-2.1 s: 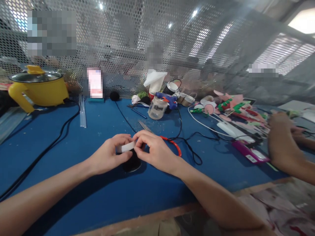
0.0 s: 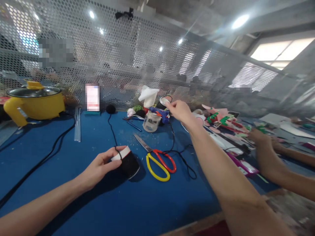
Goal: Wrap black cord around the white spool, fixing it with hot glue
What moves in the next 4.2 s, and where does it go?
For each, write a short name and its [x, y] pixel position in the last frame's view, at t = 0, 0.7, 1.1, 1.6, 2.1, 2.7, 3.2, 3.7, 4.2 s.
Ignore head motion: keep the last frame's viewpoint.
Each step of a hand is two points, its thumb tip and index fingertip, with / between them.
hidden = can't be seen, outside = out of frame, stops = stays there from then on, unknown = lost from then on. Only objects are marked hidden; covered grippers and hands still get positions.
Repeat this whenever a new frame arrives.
white spool wrapped in black cord: [127, 163] [124, 159] [124, 155] stops
blue hot glue gun: [161, 114] [156, 134] [152, 148] [150, 155] [150, 157] [151, 157] [152, 152] stops
left hand: [123, 159]/[121, 165] [122, 157]/[119, 162] [122, 154]/[121, 158] [122, 154]/[121, 158] [122, 155]/[122, 157] [122, 156]/[122, 158] [121, 156]/[121, 159] stops

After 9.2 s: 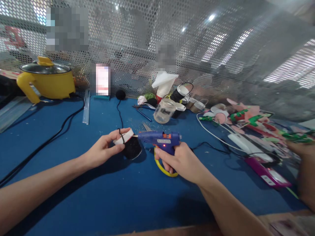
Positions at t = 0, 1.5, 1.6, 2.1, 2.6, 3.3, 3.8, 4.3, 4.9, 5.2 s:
white spool wrapped in black cord: [130, 144] [128, 145] [128, 145] [129, 148] [131, 149] [135, 151] [137, 149] [131, 151] stops
blue hot glue gun: [162, 140] [177, 104] stops
strand of black cord: [122, 120] [122, 120] [122, 120] [119, 119] [137, 118] [136, 120] [135, 120] [130, 123] stops
left hand: [126, 145]/[125, 147] [125, 145]/[121, 148] [125, 145]/[121, 148] [126, 147]/[122, 151] [128, 146]/[128, 148] [128, 149]/[128, 152] [131, 153]/[134, 148] [133, 153]/[131, 154] [130, 151]/[127, 155] [131, 152]/[128, 156]
right hand: [155, 150]/[159, 159] [181, 101]/[184, 109] [162, 107]/[162, 114] [119, 129]/[123, 136] [144, 128]/[143, 129] [143, 131]/[145, 137] [144, 131]/[143, 138] [137, 139]/[138, 143] stops

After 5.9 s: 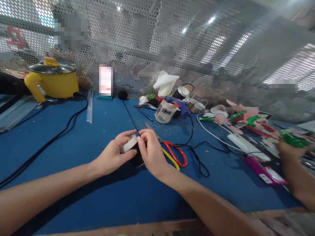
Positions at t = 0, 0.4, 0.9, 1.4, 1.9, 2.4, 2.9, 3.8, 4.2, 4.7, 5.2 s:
white spool wrapped in black cord: [134, 151] [133, 151] [133, 151] [138, 152] [142, 167] [140, 165] [141, 160] [135, 147] stops
blue hot glue gun: [178, 105] [178, 105] [178, 105] [178, 105] [178, 105] [178, 105] [178, 105] [192, 91] [170, 130] [167, 146] [166, 148]
ball of black cord: [123, 95] [123, 95] [123, 95] [123, 95] [123, 95] [127, 95] [135, 98] stops
strand of black cord: [133, 122] [132, 122] [131, 122] [133, 122] [134, 129] [140, 116] [126, 122] [129, 122] stops
left hand: [136, 151]/[135, 151] [136, 145]/[136, 150] [137, 142]/[133, 150] [136, 150]/[132, 153] [139, 166]/[135, 168] [137, 164]/[133, 166] [137, 159]/[130, 162] [132, 146]/[126, 150] [134, 146]/[128, 150] [134, 146]/[132, 148] [134, 145]/[136, 145]
right hand: [141, 138]/[142, 142] [139, 139]/[140, 143] [137, 139]/[138, 144] [129, 118]/[130, 118] [124, 97]/[123, 93] [133, 66]/[131, 68] [141, 96]/[139, 100] [181, 100]/[182, 105] [163, 141]/[163, 148] [158, 154]/[163, 158] [157, 154]/[161, 160]

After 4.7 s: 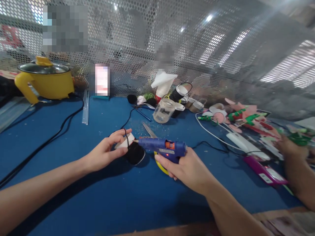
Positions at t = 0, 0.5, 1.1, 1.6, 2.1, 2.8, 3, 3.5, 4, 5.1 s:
left hand: [130, 149]/[129, 151] [131, 148]/[133, 147] [132, 148]/[132, 148] [131, 149]/[133, 147] [130, 149]/[133, 147] [128, 150]/[134, 146] [128, 150]/[135, 145] [128, 150]/[134, 147] [129, 151]/[136, 144] [128, 150]/[130, 153]
right hand: [155, 157]/[161, 161] [154, 158]/[159, 163] [155, 157]/[160, 163] [154, 158]/[159, 164] [154, 159]/[160, 167] [155, 159]/[161, 167] [155, 160]/[160, 166] [156, 158]/[161, 163] [156, 157]/[162, 162] [158, 153]/[168, 164]

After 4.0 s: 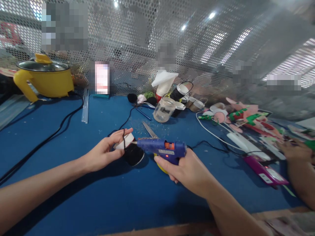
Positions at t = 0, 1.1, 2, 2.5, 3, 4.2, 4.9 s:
blue hot glue gun: [165, 149] [166, 143] [167, 143] [166, 142] [166, 147] [162, 152] [163, 138]
left hand: [129, 149]/[135, 143] [127, 149]/[129, 152] [127, 150]/[134, 147] [127, 149]/[132, 148] [126, 150]/[133, 146] [127, 149]/[135, 142] [126, 148]/[130, 150]
right hand: [155, 156]/[161, 161] [157, 152]/[167, 163] [157, 152]/[165, 162] [157, 153]/[164, 161] [156, 157]/[163, 164] [153, 160]/[159, 167] [156, 148]/[164, 159]

